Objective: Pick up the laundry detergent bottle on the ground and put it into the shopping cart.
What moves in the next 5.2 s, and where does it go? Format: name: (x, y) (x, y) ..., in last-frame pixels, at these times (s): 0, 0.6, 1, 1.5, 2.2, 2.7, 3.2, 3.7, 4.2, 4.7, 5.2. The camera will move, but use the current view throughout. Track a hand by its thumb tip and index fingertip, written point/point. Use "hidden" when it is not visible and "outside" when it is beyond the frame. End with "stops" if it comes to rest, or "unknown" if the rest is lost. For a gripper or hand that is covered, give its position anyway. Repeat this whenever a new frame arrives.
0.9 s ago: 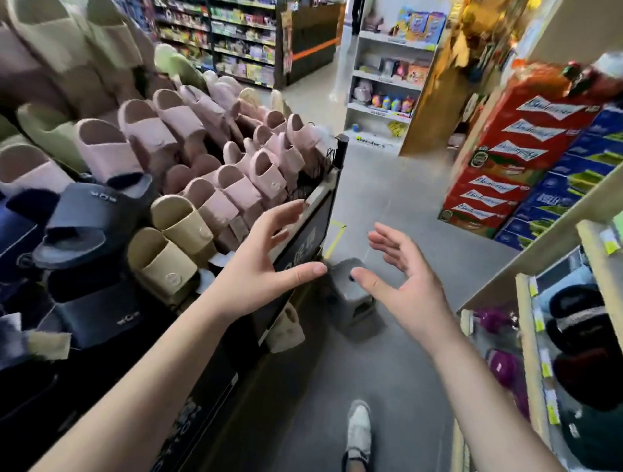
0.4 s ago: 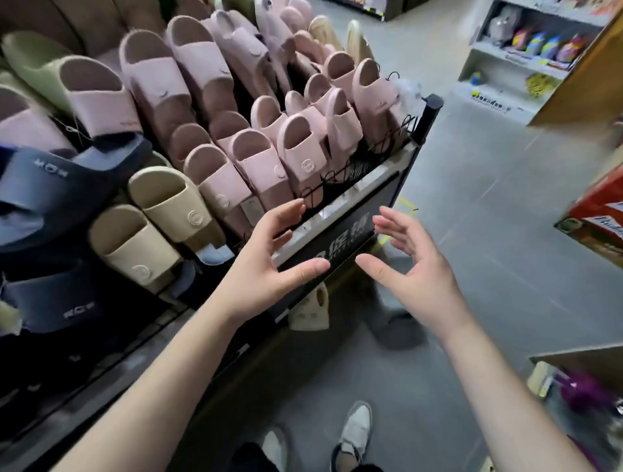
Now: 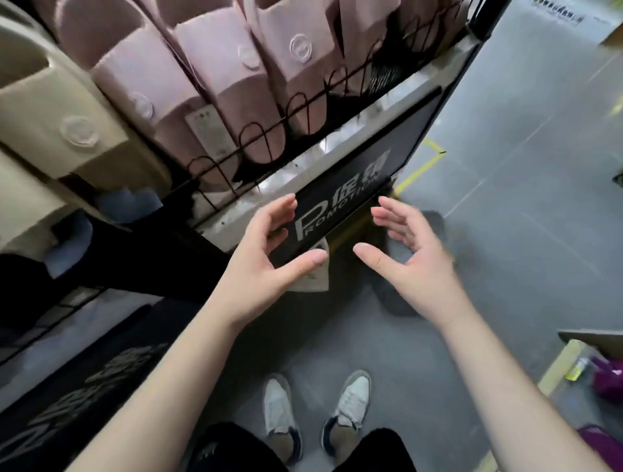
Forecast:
white laundry detergent bottle: (311, 274) (311, 274) (311, 274) (307, 267) (320, 300) (321, 300) (330, 283) (332, 286) (334, 286) (353, 275) hidden
left hand: (323, 254)/(297, 198) (322, 281)/(309, 264) (306, 279)/(292, 265) (306, 282)/(290, 266) (316, 300)/(294, 287) (320, 291)/(309, 285) (326, 278)/(312, 261) (326, 299)/(320, 268) (329, 298)/(322, 268) (346, 294)/(335, 249) (318, 278)/outside
right hand: (356, 250)/(377, 202) (322, 272)/(333, 256) (312, 275)/(325, 263) (313, 280)/(328, 270) (325, 312)/(343, 302) (325, 291)/(345, 287) (334, 281)/(358, 264) (338, 299)/(349, 273) (340, 297)/(349, 273) (362, 294)/(374, 256) (455, 287)/outside

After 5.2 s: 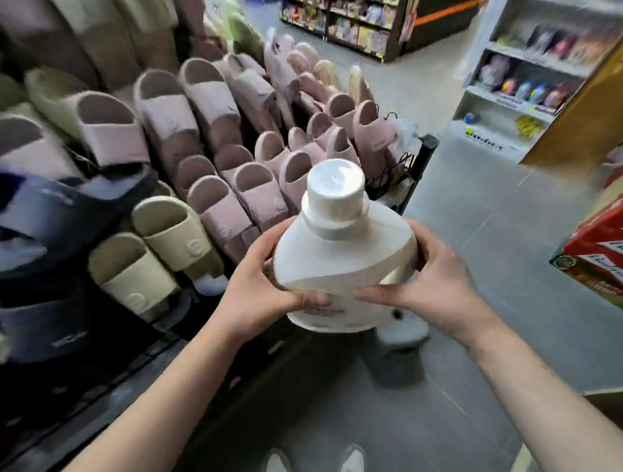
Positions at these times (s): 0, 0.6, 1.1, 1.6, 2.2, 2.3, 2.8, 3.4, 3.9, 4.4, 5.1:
white laundry detergent bottle: (343, 263) (121, 256) hidden hidden hidden hidden hidden hidden hidden hidden hidden
left hand: (325, 305)/(306, 225) (97, 327)/(22, 191) unknown
right hand: (355, 302)/(374, 233) (136, 317)/(169, 186) unknown

